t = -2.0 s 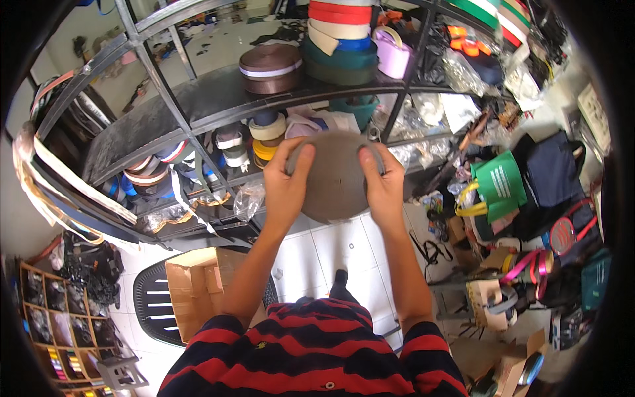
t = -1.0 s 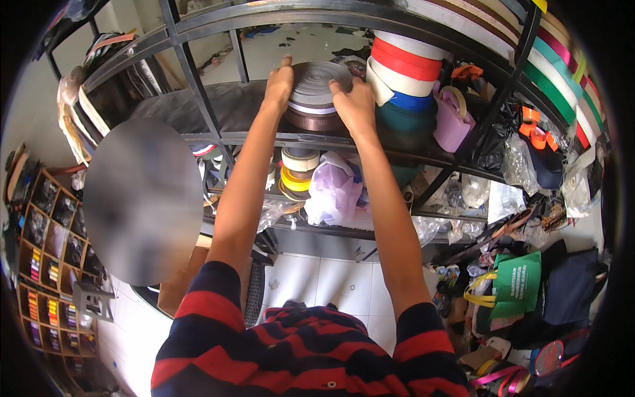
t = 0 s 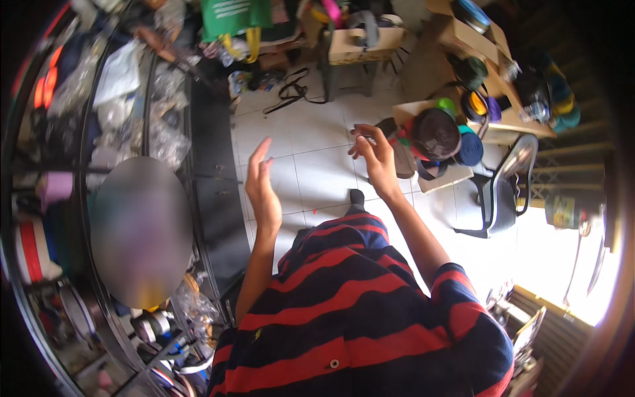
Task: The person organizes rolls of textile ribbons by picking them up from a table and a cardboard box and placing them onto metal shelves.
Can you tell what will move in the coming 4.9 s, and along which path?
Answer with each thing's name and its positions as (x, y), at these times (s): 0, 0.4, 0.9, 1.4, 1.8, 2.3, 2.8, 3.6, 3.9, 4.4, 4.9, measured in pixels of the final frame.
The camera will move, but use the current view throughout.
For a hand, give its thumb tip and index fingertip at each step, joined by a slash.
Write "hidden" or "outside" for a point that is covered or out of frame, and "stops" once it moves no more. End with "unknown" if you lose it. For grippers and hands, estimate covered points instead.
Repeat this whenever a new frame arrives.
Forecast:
large dark brown webbing roll: (435, 133) (435, 133) (432, 136) (437, 109) (325, 132) (106, 352) (71, 320) (65, 315) (65, 315) hidden hidden
left hand: (261, 163)/(266, 142) (410, 139)/(405, 131) (419, 138)/(407, 127) (411, 105)/(398, 92) (302, 150)/(279, 140) (115, 357)/(108, 344) (72, 333)/(77, 322) (195, 247)/(186, 240) (267, 192)/(268, 192) (390, 149)/(391, 152) (399, 140)/(400, 141)
right hand: (359, 139)/(356, 128) (449, 153)/(458, 156) (441, 151)/(449, 154) (448, 135)/(459, 107) (358, 135)/(348, 99) (124, 313)/(90, 298) (66, 296)/(54, 281) (205, 199)/(196, 185) (344, 153)/(342, 144) (428, 148)/(433, 167) (434, 135)/(444, 151)

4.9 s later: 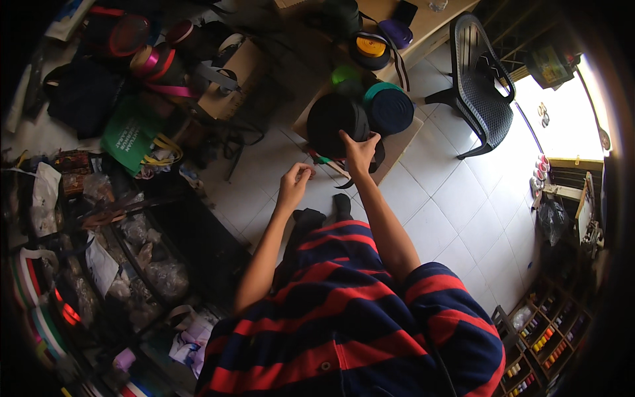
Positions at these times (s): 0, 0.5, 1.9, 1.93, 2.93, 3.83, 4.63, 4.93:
large black webbing roll: (337, 125) (274, 152) (201, 293) (201, 299) (205, 362) (235, 382) (188, 379) outside
loosely wound black webbing roll: hidden hidden (340, 115) (339, 115) (375, 230) (357, 117) hidden hidden
left hand: (308, 170)/(310, 169) (275, 157)/(244, 123) (202, 307)/(178, 292) (200, 312)/(177, 298) (201, 372)/(189, 367) (231, 389)/(221, 385) (205, 361)/(187, 357) (194, 396)/(175, 394)
right hand: (341, 132)/(368, 133) (296, 165)/(319, 131) (362, 114)/(350, 114) (362, 113)/(350, 112) (371, 191)/(350, 190) (372, 116)/(381, 113) (207, 354)/(181, 348) (185, 374)/(174, 370)

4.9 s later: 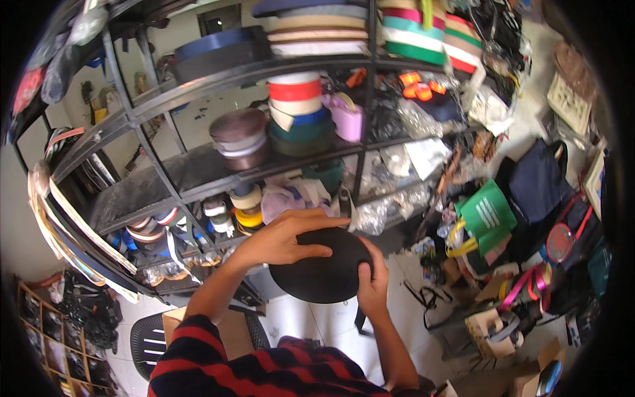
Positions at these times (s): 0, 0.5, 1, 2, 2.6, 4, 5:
large black webbing roll: (320, 264) (287, 185) (309, 161) (294, 140) (257, 95) (280, 54) outside
left hand: (327, 255)/(343, 226) (241, 168)/(241, 144) (245, 160)/(246, 141) (259, 123)/(256, 110) (223, 105)/(217, 94) (257, 71)/(228, 60) outside
right hand: (359, 263)/(363, 241) (335, 199)/(350, 177) (325, 180)/(364, 163) (341, 142)/(360, 126) (287, 117)/(327, 99) (308, 72)/(351, 59) outside

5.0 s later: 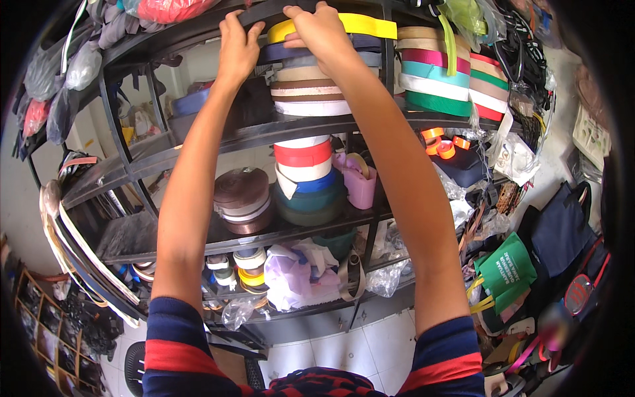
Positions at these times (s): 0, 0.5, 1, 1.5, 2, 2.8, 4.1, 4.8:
loosely wound black webbing roll: hidden hidden hidden hidden outside outside (262, 340) (204, 241)
left hand: (263, 22)/(242, 11) (302, 5)/(271, 8) (247, 119)/(291, 85) (314, 281)/(440, 258) outside unknown
right hand: (284, 8)/(317, 6) (368, 46)/(369, 37) (430, 239)/(401, 217) (420, 394)/(417, 383) outside outside (311, 341)/(306, 326) (259, 238)/(270, 217)

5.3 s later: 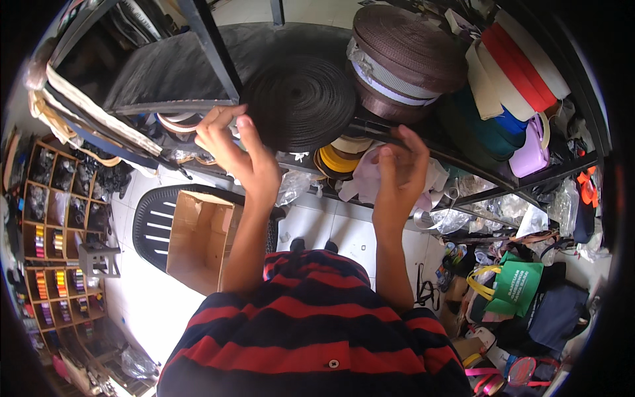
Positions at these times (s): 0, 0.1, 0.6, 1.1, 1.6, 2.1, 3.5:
gray webbing roll: (393, 78) (393, 78) (390, 78) (390, 63) (399, 30) (373, 29) (387, 79)
large dark brown webbing roll: (408, 47) (408, 47) (405, 51) (404, 29) (411, 3) outside (407, 41)
loosely wound black webbing roll: (299, 101) (299, 101) (299, 101) (299, 101) (299, 101) (299, 101) (371, 119)
brown and lavender ribbon rolls: (389, 100) (389, 100) (384, 101) (381, 84) (388, 55) (364, 54) (377, 101)
left hand: (247, 114)/(244, 104) (258, 84)/(264, 68) outside/(384, 25) outside/(375, 15) outside/(373, 8) outside (351, 123)/(347, 50)
right hand: (382, 150)/(405, 128) (390, 148)/(414, 129) (417, 122)/(436, 111) (414, 78)/(433, 68) (420, 48)/(443, 41) (397, 59)/(429, 40) (389, 133)/(441, 107)

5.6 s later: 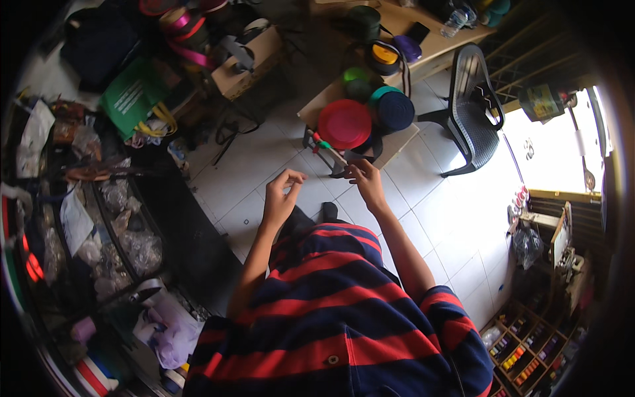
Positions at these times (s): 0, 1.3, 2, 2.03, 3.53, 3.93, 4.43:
red webbing roll: (344, 124) (333, 111) (248, 180) (239, 187) hidden hidden hidden
left hand: (298, 180)/(300, 180) (321, 104)/(307, 108) (213, 211)/(218, 206) (210, 220)/(214, 215) unknown
right hand: (350, 167)/(348, 164) (362, 158)/(364, 158) (317, 165)/(310, 134) (309, 183)/(290, 136) unknown

